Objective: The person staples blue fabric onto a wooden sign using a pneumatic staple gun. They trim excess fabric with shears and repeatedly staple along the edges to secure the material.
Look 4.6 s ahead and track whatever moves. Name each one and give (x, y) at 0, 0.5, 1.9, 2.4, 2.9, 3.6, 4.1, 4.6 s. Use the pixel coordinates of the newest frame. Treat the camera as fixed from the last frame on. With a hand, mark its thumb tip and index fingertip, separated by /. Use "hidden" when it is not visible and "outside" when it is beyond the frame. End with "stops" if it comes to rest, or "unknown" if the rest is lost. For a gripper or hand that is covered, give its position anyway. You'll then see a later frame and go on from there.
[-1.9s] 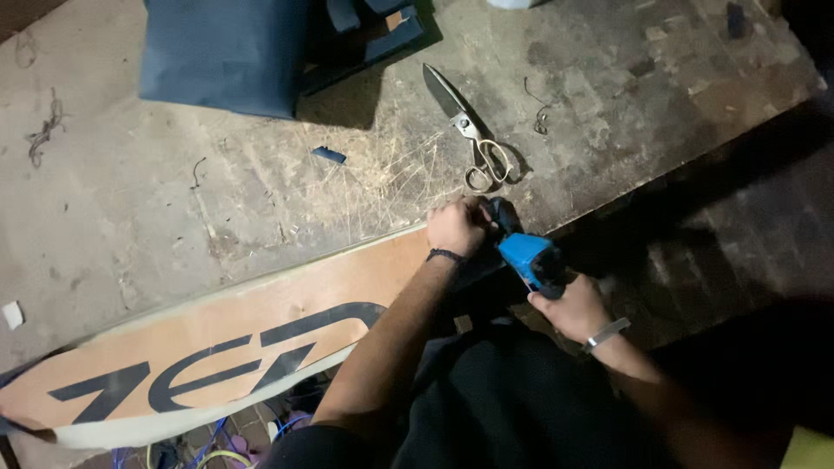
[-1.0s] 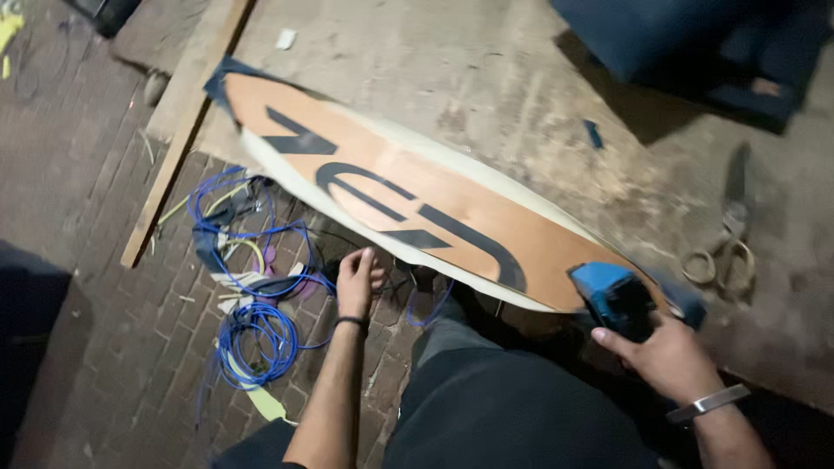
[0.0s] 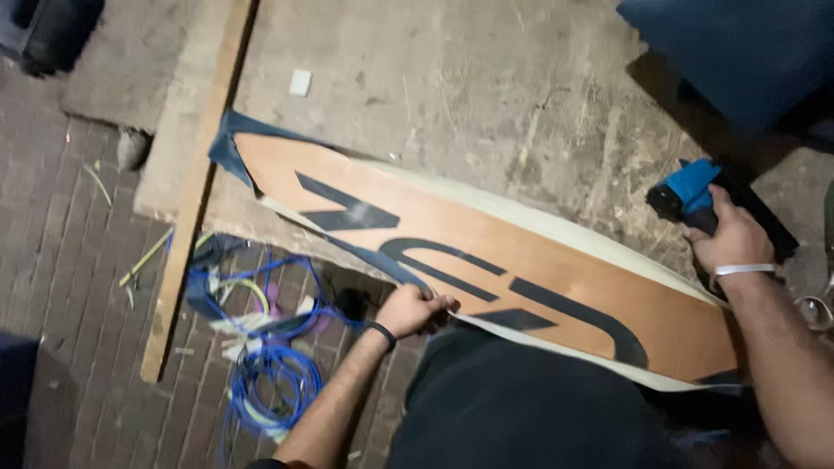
long tapered wooden sign with blue fabric covering: (472, 261) (446, 251) (486, 234) (499, 234) (505, 238) (538, 230) (527, 212) (532, 211)
blue and black pneumatic staple gun: (704, 206) (633, 253) (483, 324) (499, 320) (555, 343) (726, 285) (692, 273) (661, 261)
left hand: (450, 304)/(438, 319) (445, 303)/(457, 294) (461, 262)/(461, 243) (457, 256)/(463, 233) (518, 182)/(510, 178) (517, 232)/(507, 186) (501, 230)/(505, 210) (505, 197)/(530, 190)
right hand: (691, 235)/(718, 191) (618, 282)/(648, 247) (475, 348)/(491, 345) (483, 341)/(498, 355) (532, 363)/(551, 369) (627, 286)/(656, 238) (524, 228)/(518, 199) (543, 227)/(545, 229)

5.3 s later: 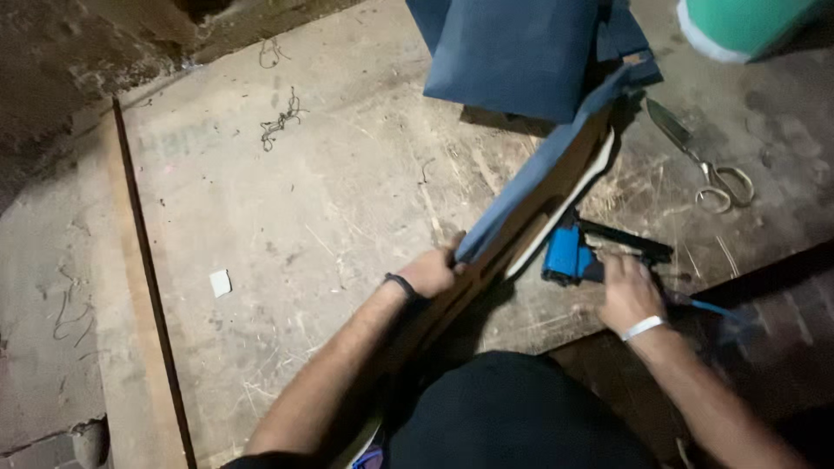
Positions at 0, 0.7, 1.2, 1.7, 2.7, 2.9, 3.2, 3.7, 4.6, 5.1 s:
long tapered wooden sign with blue fabric covering: (476, 271) (474, 257) (437, 318) (451, 313) (427, 285) (423, 275) (429, 270) (428, 267) (410, 275) (411, 285)
blue and black pneumatic staple gun: (597, 258) (519, 271) (575, 244) (597, 248) (597, 248) (581, 243) (581, 241) (518, 140) (523, 191) (523, 191)
left hand: (462, 265)/(459, 225) (455, 266)/(458, 218) (418, 334)/(415, 287) (426, 380)/(420, 328) (470, 173)/(459, 143) (463, 182)/(464, 134) (462, 183)/(467, 133) (461, 186)/(462, 134) (430, 172)/(403, 124) (392, 205)/(392, 190)
right hand: (569, 303)/(604, 245) (520, 298)/(529, 295) (571, 271)/(596, 232) (525, 156)/(511, 167) (486, 178)/(480, 187) (549, 279)/(592, 241) (574, 273)/(601, 230) (516, 164)/(535, 170) (472, 226)/(482, 216) (443, 184)/(429, 191)

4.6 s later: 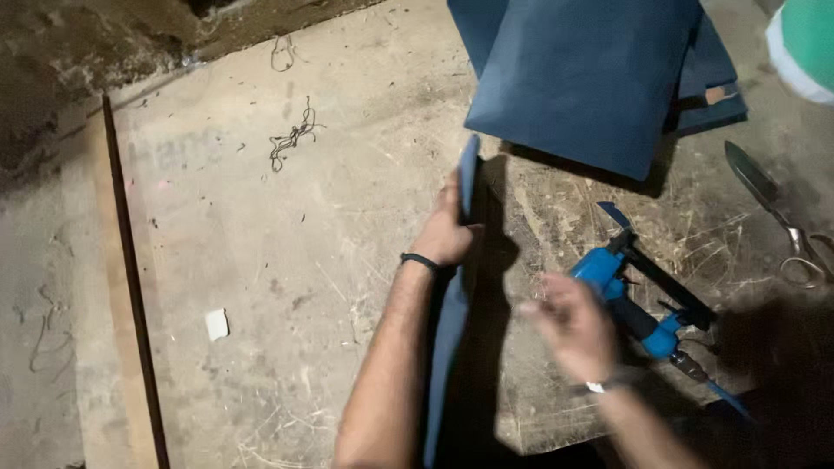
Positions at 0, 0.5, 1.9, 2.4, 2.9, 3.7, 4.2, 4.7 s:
long tapered wooden sign with blue fabric covering: (450, 345) (449, 355) (424, 351) (422, 346) (420, 345) (438, 335) (460, 328) (441, 318)
blue and black pneumatic staple gun: (635, 300) (635, 300) (616, 274) (495, 228) (490, 269) (564, 301) stops
left hand: (477, 226)/(447, 167) (436, 270)/(430, 242) (433, 273)/(417, 217) (433, 272)/(415, 216) (424, 288)/(410, 216) (433, 235)/(430, 211) (494, 252)/(483, 215) (447, 286)/(422, 245)
right hand: (529, 300)/(535, 281) (486, 235)/(468, 239) (611, 307)/(635, 253) (497, 251)/(493, 240) (491, 296)/(509, 291) (464, 241)/(454, 250) (481, 255)/(465, 263) (452, 235)/(447, 251)

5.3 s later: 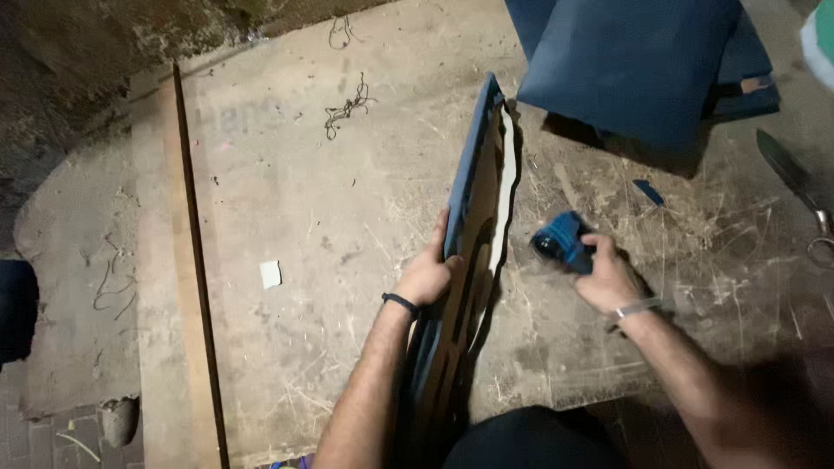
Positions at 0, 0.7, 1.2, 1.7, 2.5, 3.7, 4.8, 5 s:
long tapered wooden sign with blue fabric covering: (453, 306) (450, 303) (449, 304) (457, 287) (467, 259) (432, 226) (408, 254) (413, 247)
blue and black pneumatic staple gun: (571, 248) (513, 255) (515, 306) (537, 322) (605, 282) (605, 282) (612, 276) (577, 265)
left hand: (458, 263)/(441, 209) (453, 276)/(436, 209) (457, 253)/(435, 217) (463, 249)/(438, 208) (468, 388)/(435, 313) (450, 240)/(420, 186) (403, 305)/(373, 251) (400, 307)/(373, 257)
right hand: (574, 279)/(592, 234) (502, 276)/(521, 276) (501, 322)/(507, 301) (530, 344)/(549, 341) (471, 300)/(459, 304) (456, 254)/(444, 246) (600, 313)/(614, 255) (551, 287)/(562, 265)

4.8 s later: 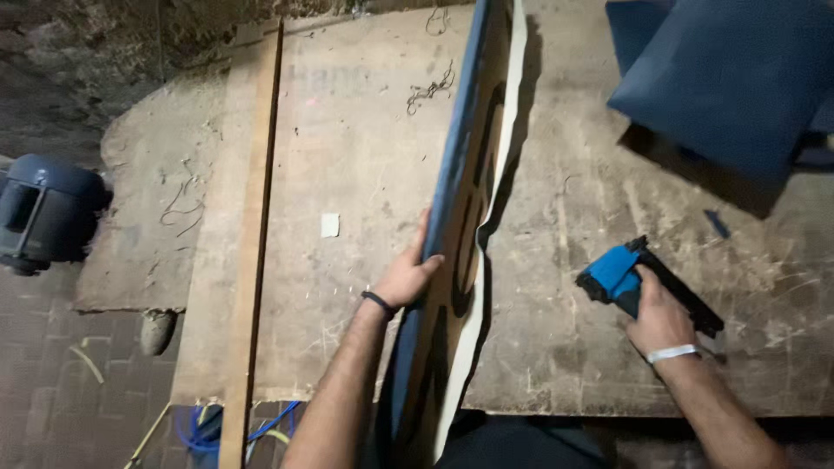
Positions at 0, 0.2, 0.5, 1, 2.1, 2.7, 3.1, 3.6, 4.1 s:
long tapered wooden sign with blue fabric covering: (456, 215) (461, 210) (454, 204) (466, 202) (470, 171) (475, 161) (477, 155) (459, 142) (462, 168)
blue and black pneumatic staple gun: (639, 287) (610, 264) (506, 205) (494, 254) (603, 281) stops
left hand: (440, 261)/(425, 205) (436, 263)/(421, 213) (434, 262)/(418, 210) (437, 269)/(423, 204) (467, 170)/(450, 123) (451, 261)/(441, 229) (511, 202)/(488, 152) (452, 251)/(432, 218) (447, 248)/(430, 195)
right hand: (620, 317)/(646, 264) (582, 276)/(596, 260) (490, 220)/(504, 219) (483, 272)/(494, 252) (497, 247)/(489, 253) (492, 222)/(482, 234) (494, 226)/(485, 213) (468, 216)/(460, 228) (536, 265)/(554, 239)

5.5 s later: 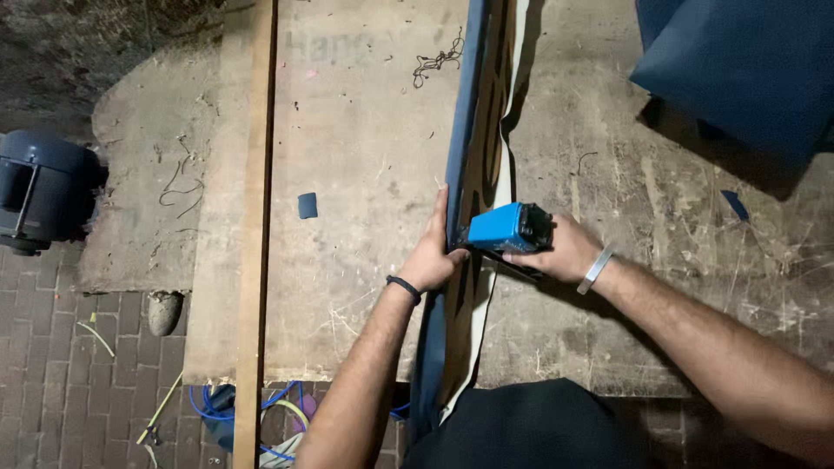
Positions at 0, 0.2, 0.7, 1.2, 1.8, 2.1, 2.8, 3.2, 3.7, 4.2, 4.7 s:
long tapered wooden sign with blue fabric covering: (477, 169) (480, 167) (475, 165) (478, 166) (475, 163) (475, 166) (463, 183) (463, 180) (452, 175) (443, 191) (425, 204)
blue and black pneumatic staple gun: (513, 237) (518, 236) (577, 275) (577, 275) (577, 275) (577, 275) (509, 250) (489, 293) (487, 335) (477, 344) (468, 367)
left hand: (463, 255)/(439, 186) (465, 255)/(438, 187) (486, 241)/(454, 189) (443, 347)/(430, 301) (473, 309)/(444, 265) (453, 327)/(425, 272) (449, 329)/(420, 277) (445, 327)/(415, 271) (428, 364)/(408, 318) (435, 380)/(402, 320) (424, 427)/(394, 364)
right hand: (507, 259)/(513, 236) (517, 264)/(525, 243) (476, 285)/(468, 306) (483, 287)/(476, 295) (471, 289)/(464, 292) (489, 306)/(495, 290) (516, 289)/(521, 264) (499, 340)/(488, 308) (504, 374)/(512, 358) (489, 389)/(499, 369) (492, 406)/(490, 390)

